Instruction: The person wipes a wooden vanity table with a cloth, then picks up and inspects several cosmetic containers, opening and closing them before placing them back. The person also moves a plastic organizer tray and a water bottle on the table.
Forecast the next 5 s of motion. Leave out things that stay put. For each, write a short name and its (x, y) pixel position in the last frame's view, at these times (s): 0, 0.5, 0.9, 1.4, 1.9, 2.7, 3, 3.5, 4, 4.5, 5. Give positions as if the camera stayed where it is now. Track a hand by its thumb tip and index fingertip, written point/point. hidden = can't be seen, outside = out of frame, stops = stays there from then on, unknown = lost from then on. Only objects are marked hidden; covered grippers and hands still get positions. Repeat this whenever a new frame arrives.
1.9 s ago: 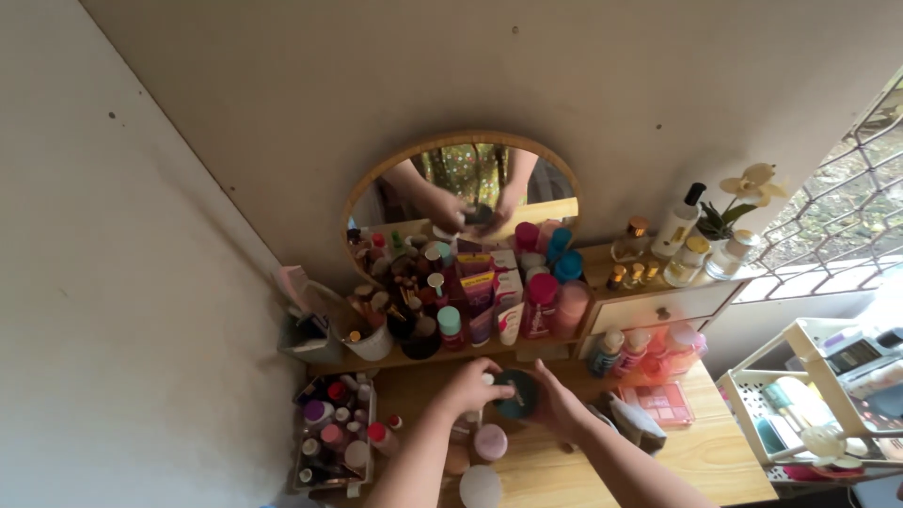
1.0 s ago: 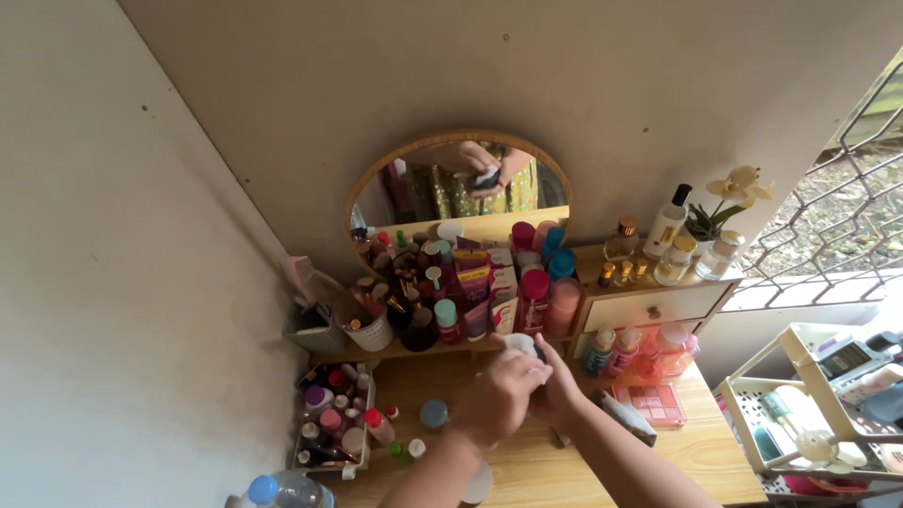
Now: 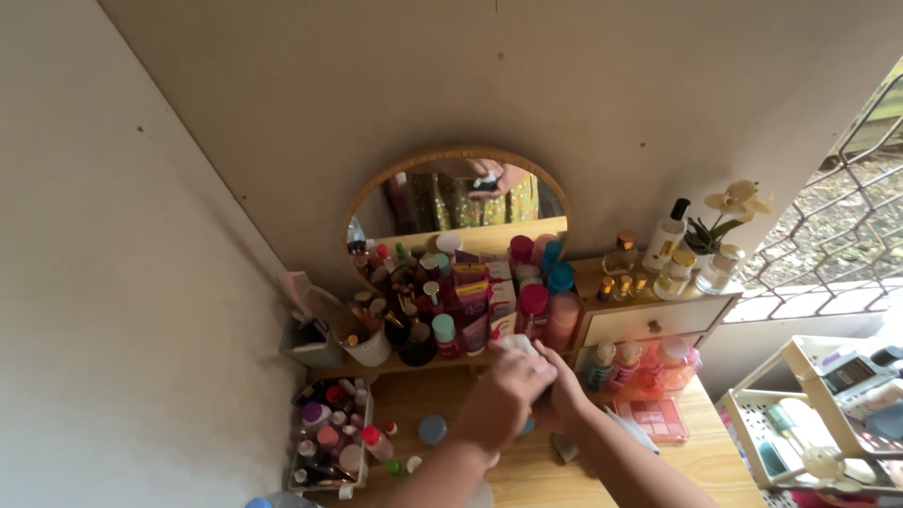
dark green round compact: (540, 389) (537, 358) (536, 359) (538, 356) (514, 359) (518, 350) (497, 351) (508, 366) (506, 375) (504, 395) (507, 385)
white wipe: (516, 346) (493, 338) (491, 341) (510, 338) (487, 376) (478, 405) (486, 411) (474, 418) (462, 425) (448, 433) (457, 437)
left hand: (534, 373)/(549, 363) (520, 361)/(527, 348) (522, 365)/(526, 353) (505, 354)/(515, 328) (501, 350)/(507, 341) (459, 368)/(480, 374) (484, 348)/(491, 337) (535, 384)/(487, 357) (523, 389)/(486, 379) (486, 347)/(477, 408) (507, 372)/(473, 385)
right hand: (533, 341)/(519, 360) (551, 331)/(521, 335) (550, 330)/(511, 331) (560, 325)/(522, 324) (516, 363)/(514, 341) (542, 334)/(527, 337) (508, 378)/(513, 340) (538, 339)/(503, 332) (521, 348)/(496, 349) (517, 361)/(481, 366) (522, 362)/(488, 357)

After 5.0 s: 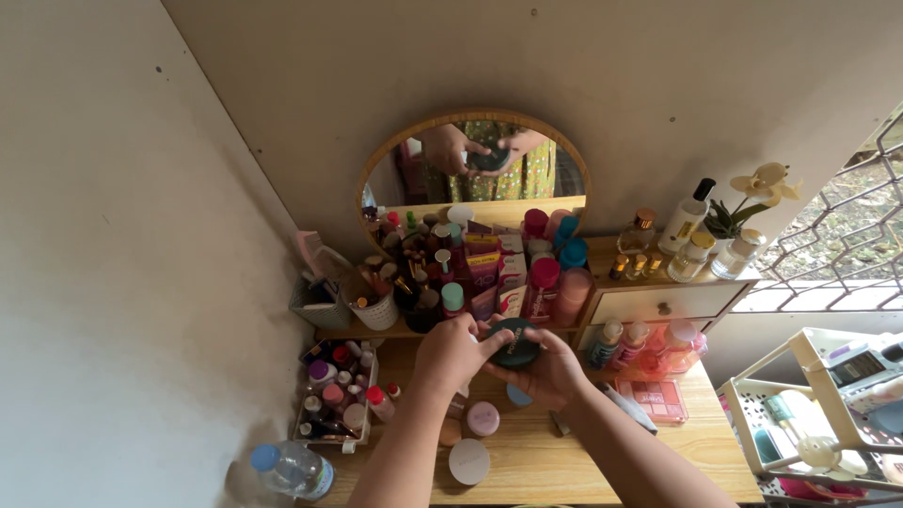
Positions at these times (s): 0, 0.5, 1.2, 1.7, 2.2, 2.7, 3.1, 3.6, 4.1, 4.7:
dark green round compact: (514, 343) (477, 370) hidden hidden (450, 337) stops
white wipe: (461, 389) (469, 406) (447, 362) (453, 383) (460, 406) (468, 434) (454, 361) (472, 333) (475, 339) (505, 313)
beige round compact: (468, 461) (468, 461) (468, 461) (468, 461) (468, 461) (470, 453) (485, 378) (496, 355) (496, 333) (533, 324)
left hand: (514, 330)/(479, 342) (474, 373)/(475, 389) (461, 348)/(441, 345) (455, 379)/(462, 387) (468, 421)/(466, 406) (468, 452)/(464, 418) (470, 355)/(463, 350) (483, 354)/(495, 336) (497, 340)/(489, 329) (532, 348)/(535, 316)
right hand: (528, 325)/(495, 319) (504, 358)/(487, 373) (528, 371)/(520, 374) (520, 388)/(520, 389) (494, 412)/(491, 416) (490, 418)/(485, 431) (496, 382)/(486, 368) (500, 361)/(491, 341) (517, 333)/(510, 316) (550, 299)/(494, 309)

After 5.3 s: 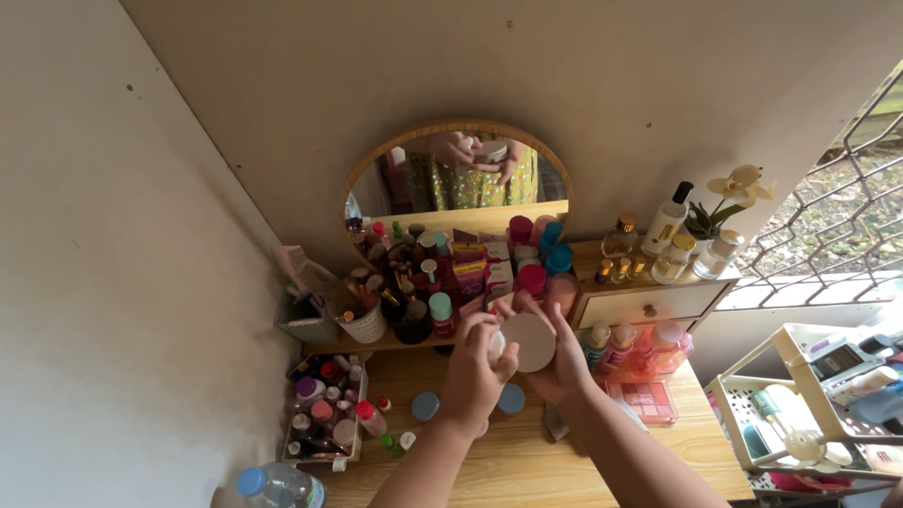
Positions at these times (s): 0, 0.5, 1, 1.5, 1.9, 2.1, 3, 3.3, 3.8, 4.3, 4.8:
white wipe: (495, 344) (504, 367) (490, 342) (454, 369) (456, 341) (472, 347) (465, 374) (471, 401) (450, 383) (452, 382) (473, 351)
beige round compact: (528, 343) (518, 351) (518, 354) (511, 348) (512, 349) (510, 348) (481, 340) (477, 362) (446, 356) hidden hidden
blue-lidded jar: (511, 399) (511, 399) (511, 399) (511, 399) (511, 399) (511, 399) (511, 399) (511, 399) (514, 397) (509, 388) (485, 352)
left hand: (517, 346)/(502, 328) (515, 371)/(503, 374) (497, 356)/(493, 364) (450, 325)/(453, 343) (490, 326)/(475, 318) (500, 341)/(496, 327) (467, 329)/(462, 336) (481, 370)/(467, 367) (452, 408)/(458, 380) (468, 384)/(462, 370) (479, 344)/(488, 338)
right hand: (551, 303)/(519, 293) (530, 314)/(498, 317) (522, 317)/(505, 343) (524, 319)/(486, 326) (528, 320)/(488, 325) (543, 314)/(492, 328) (494, 339)/(486, 356) (493, 354)/(492, 391) (528, 414)/(510, 376) (518, 411)/(511, 373) (481, 378)/(486, 334)

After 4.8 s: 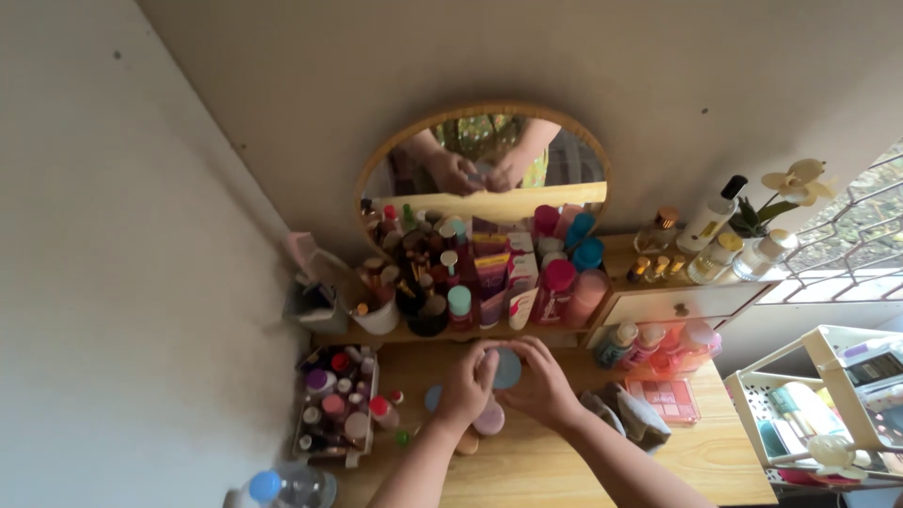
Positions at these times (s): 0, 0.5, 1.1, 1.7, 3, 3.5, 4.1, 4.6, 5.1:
white wipe: (488, 361) hidden hidden (490, 369) (481, 408) (485, 382) (492, 399) (513, 396) hidden
small pink round compact: (488, 418) (491, 412) (489, 409) (517, 364) (523, 368) (520, 366) (491, 336) (506, 324) (491, 325)
blue-lidded jar: (504, 370) (526, 389) (536, 417) (546, 437) stops
left hand: (495, 355)/(503, 347) (498, 421)/(481, 394) (500, 428)/(480, 388) (489, 358)/(492, 336) (473, 331)/(481, 366) (505, 372)/(490, 341) (484, 342)/(486, 337) (503, 343)/(507, 362) (499, 344)/(495, 347)
right hand: (496, 390)/(502, 345) (522, 408)/(530, 361) (535, 434)/(536, 392) (544, 333)/(501, 340) (523, 327)/(495, 380) (516, 327)/(499, 355) (510, 343)/(502, 308) (530, 312)/(518, 303) (512, 337)/(503, 302)

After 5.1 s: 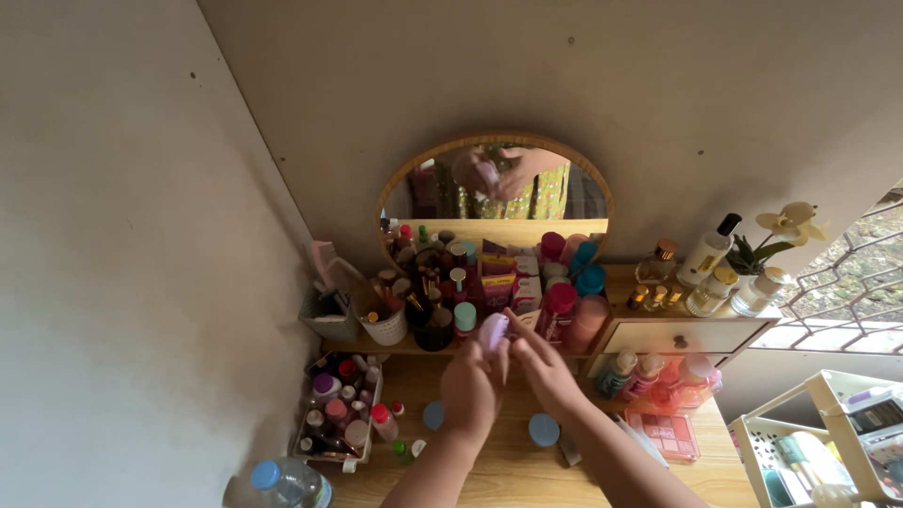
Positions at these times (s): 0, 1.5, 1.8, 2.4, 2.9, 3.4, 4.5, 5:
white wipe: hidden (467, 375) (453, 384) (433, 374) (451, 399) (476, 434) stops
blue-lidded jar: (543, 430) (544, 431) (522, 428) (533, 444) (528, 432) (535, 433) (522, 419) (527, 435)
grey cleaning cloth: (635, 439) (635, 439) (635, 439) (635, 439) (592, 430) (497, 359) (450, 348) (488, 348)
left hand: (500, 350)/(498, 355) (468, 371)/(487, 360) (437, 368)/(456, 375) (433, 369)/(436, 371) (527, 429)/(498, 392) (493, 385)/(487, 378) (454, 366)/(450, 360) (491, 377)/(505, 356)
right hand: (513, 342)/(506, 312) (548, 448)/(544, 411) (517, 446)/(520, 408) (530, 466)/(529, 418) (599, 441)/(594, 416) (538, 402)/(538, 386) (511, 437)/(518, 409) (517, 455)/(528, 422)

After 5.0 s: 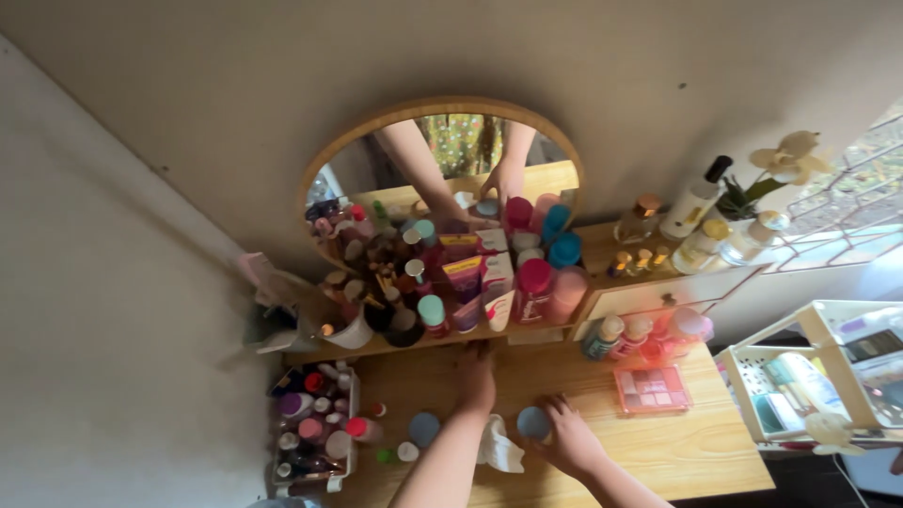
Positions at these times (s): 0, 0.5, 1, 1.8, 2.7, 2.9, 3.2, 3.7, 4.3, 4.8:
blue-lidded jar: (533, 423) (582, 411) (570, 401) (488, 398) hidden hidden hidden hidden hidden hidden
blue-lidded jar: (423, 428) (423, 428) (435, 419) (454, 406) (401, 369) hidden hidden hidden hidden hidden
grey cleaning cloth: (477, 351) (525, 392) (517, 439) (517, 439) (517, 439) (501, 415) (492, 410) (507, 409) (499, 433) (496, 403)
small pink cosmetic tube: (455, 429) (455, 429) (455, 429) (455, 429) (455, 429) (455, 429) (455, 429) (437, 421) (415, 411) hidden
left hand: (485, 363)/(496, 338) (538, 399)/(553, 387) (432, 397)/(440, 378) (457, 390)/(455, 371) (405, 356)/(400, 377) (415, 338)/(409, 364) (440, 366)/(433, 368) (459, 443)/(448, 411) (404, 394)/(408, 377) (402, 365)/(402, 359)
right hand: (526, 441)/(532, 404) (573, 425)/(589, 394) (560, 417)/(577, 373) (486, 420)/(491, 371) (489, 402)/(490, 360) (510, 400)/(509, 364) (510, 415)/(509, 393) (520, 423)/(512, 419) (518, 435)/(510, 410) (523, 415)/(510, 380)

